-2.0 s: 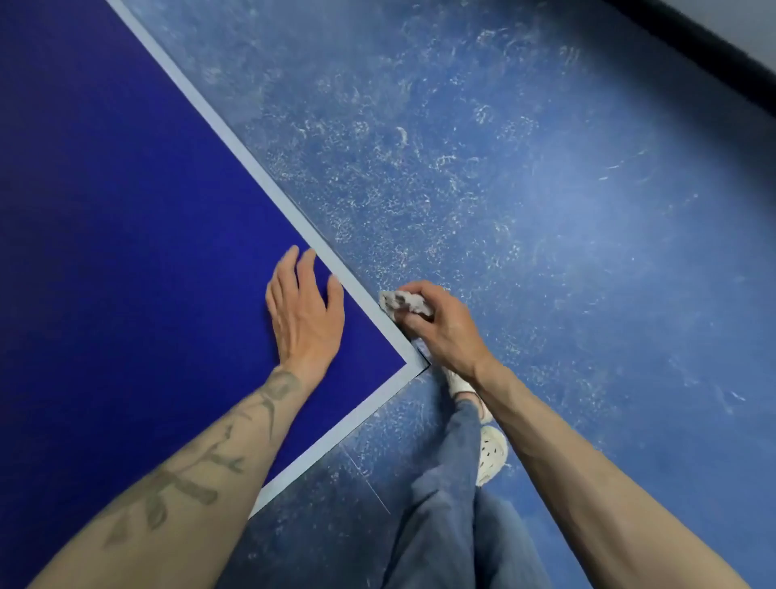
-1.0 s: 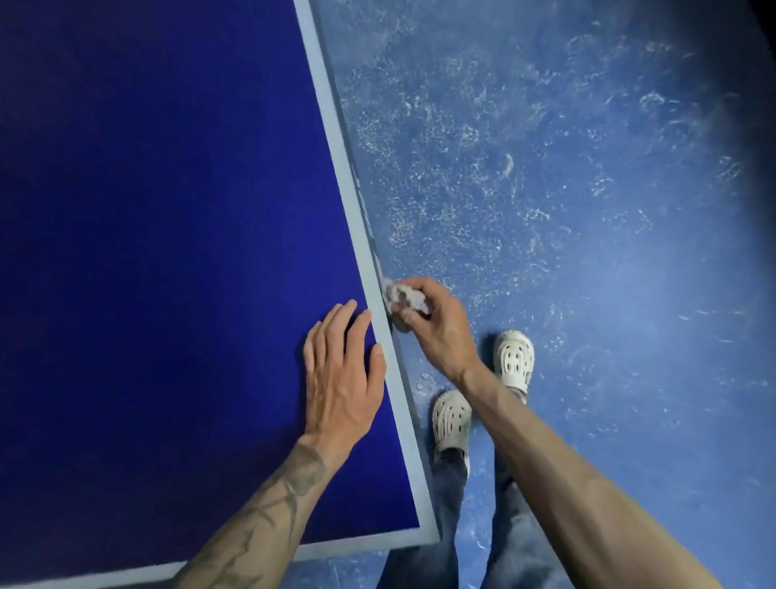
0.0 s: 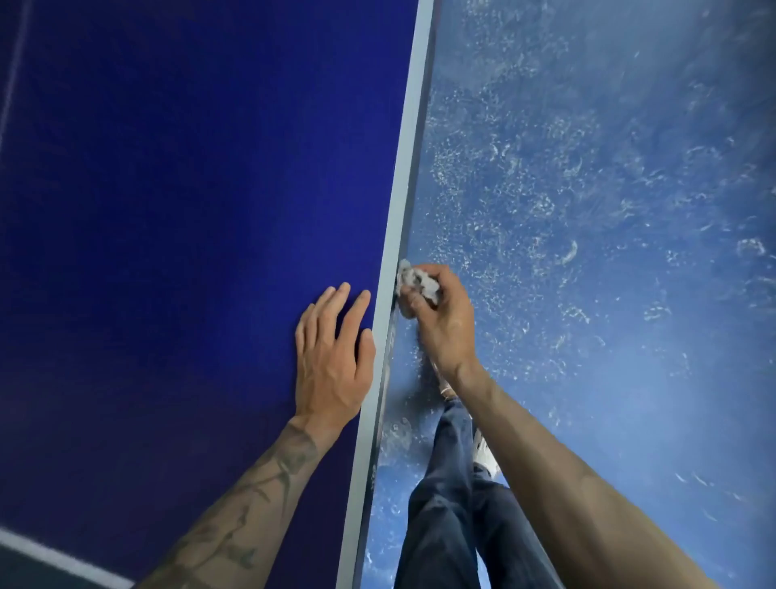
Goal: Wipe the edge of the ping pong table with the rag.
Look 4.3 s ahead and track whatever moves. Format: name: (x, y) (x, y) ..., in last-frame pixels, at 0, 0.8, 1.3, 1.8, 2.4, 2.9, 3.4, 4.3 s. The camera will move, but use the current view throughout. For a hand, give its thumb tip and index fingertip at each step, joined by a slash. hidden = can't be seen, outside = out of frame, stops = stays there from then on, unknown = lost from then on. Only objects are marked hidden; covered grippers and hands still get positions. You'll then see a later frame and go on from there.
light grey rag: (416, 287) (430, 178) (445, 54) outside outside outside outside outside
left hand: (360, 327)/(357, 291) (386, 118)/(385, 93) outside outside outside outside outside outside
right hand: (408, 288)/(413, 280) (420, 175)/(424, 166) (439, 53)/(440, 47) (445, 1)/outside outside outside outside outside

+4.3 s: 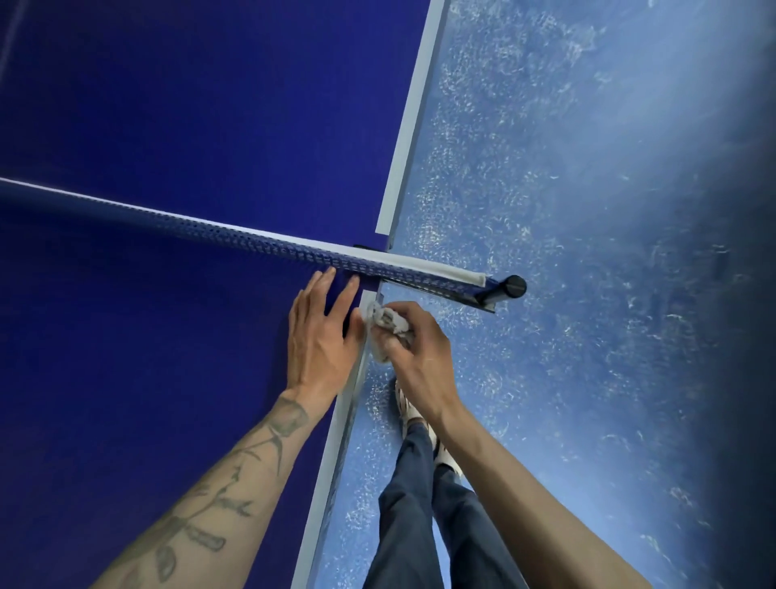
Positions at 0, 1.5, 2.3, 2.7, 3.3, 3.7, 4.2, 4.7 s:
light grey rag: (388, 325) (423, 182) (446, 79) (456, 37) outside outside outside outside
left hand: (352, 311)/(347, 280) (396, 105)/(388, 75) (395, 102)/(388, 73) (410, 21)/outside outside outside outside outside
right hand: (377, 326)/(382, 318) (422, 193)/(424, 180) (444, 87)/(445, 77) (456, 42)/(457, 31) outside outside outside outside

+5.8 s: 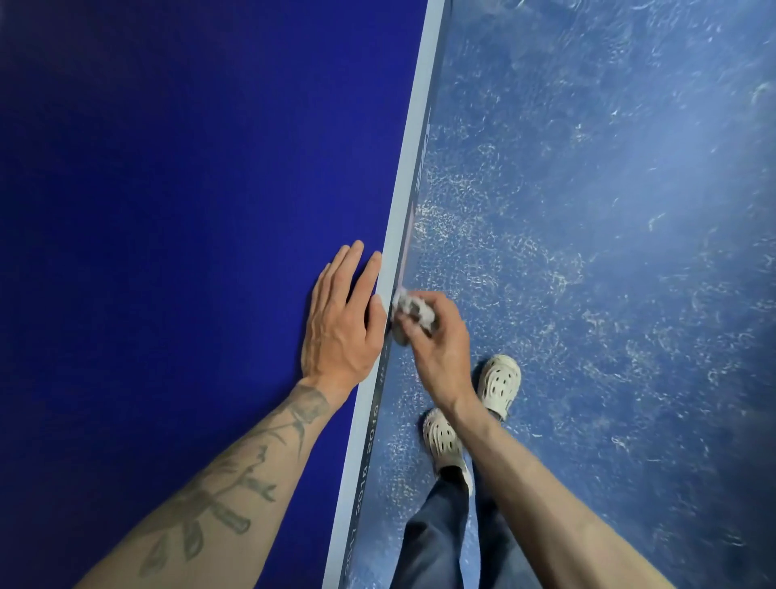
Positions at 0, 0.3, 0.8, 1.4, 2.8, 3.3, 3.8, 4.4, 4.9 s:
light grey rag: (412, 313) (408, 341) (416, 293) (438, 166) (466, 9) outside outside outside outside
left hand: (371, 289)/(370, 250) (369, 290)/(372, 250) (374, 273)/(377, 236) (395, 111)/(396, 78) outside outside outside outside outside
right hand: (403, 313)/(405, 302) (401, 340)/(402, 328) (410, 294)/(411, 281) (425, 166)/(429, 147) (458, 4)/outside outside outside outside outside

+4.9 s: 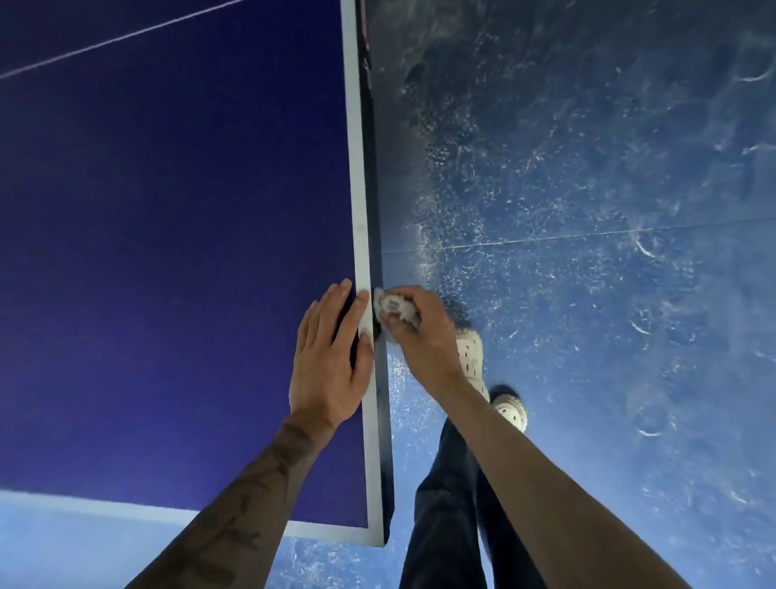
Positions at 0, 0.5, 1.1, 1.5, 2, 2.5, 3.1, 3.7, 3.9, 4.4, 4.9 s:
light grey rag: (396, 311) (391, 235) (387, 172) (381, 86) (379, 40) outside outside outside outside outside outside
left hand: (357, 330)/(356, 290) (349, 253)/(340, 222) (337, 118)/(328, 91) (339, 80)/(325, 50) (340, 78)/(326, 52) outside outside outside outside outside outside
right hand: (390, 317)/(391, 299) (385, 240)/(386, 224) (382, 179)/(379, 162) (379, 95)/(376, 76) (377, 50)/(370, 25) outside outside outside outside outside outside

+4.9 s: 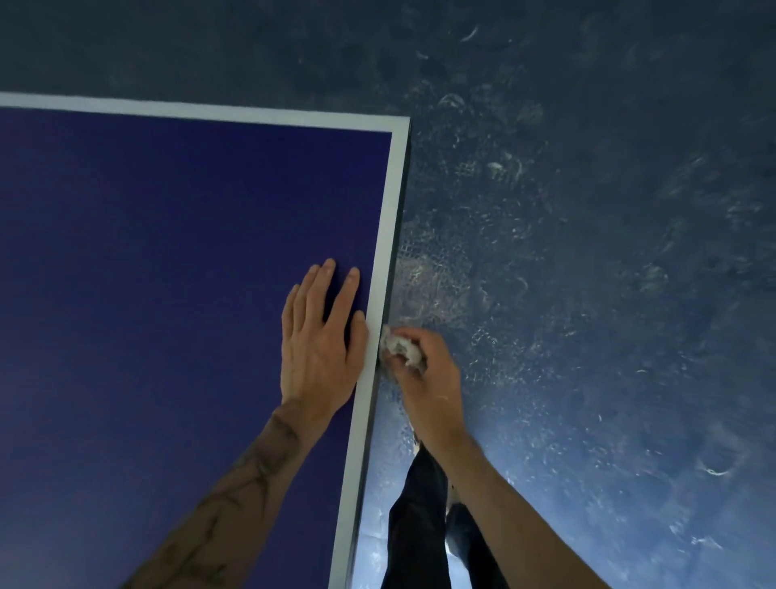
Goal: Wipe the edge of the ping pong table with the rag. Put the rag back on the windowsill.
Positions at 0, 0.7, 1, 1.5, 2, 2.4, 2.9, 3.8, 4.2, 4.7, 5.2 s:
light grey rag: (401, 351) (427, 155) (429, 153) (454, 138) (243, 430) outside outside hidden outside outside outside
left hand: (349, 309)/(342, 269) (377, 157)/(373, 121) (377, 158)/(373, 122) (388, 168)/(376, 139) (264, 479)/(231, 451) outside unknown
right hand: (391, 354)/(391, 334) (417, 160)/(421, 145) (420, 154)/(423, 141) (438, 126)/(446, 124) (209, 420)/(221, 398) outside unknown

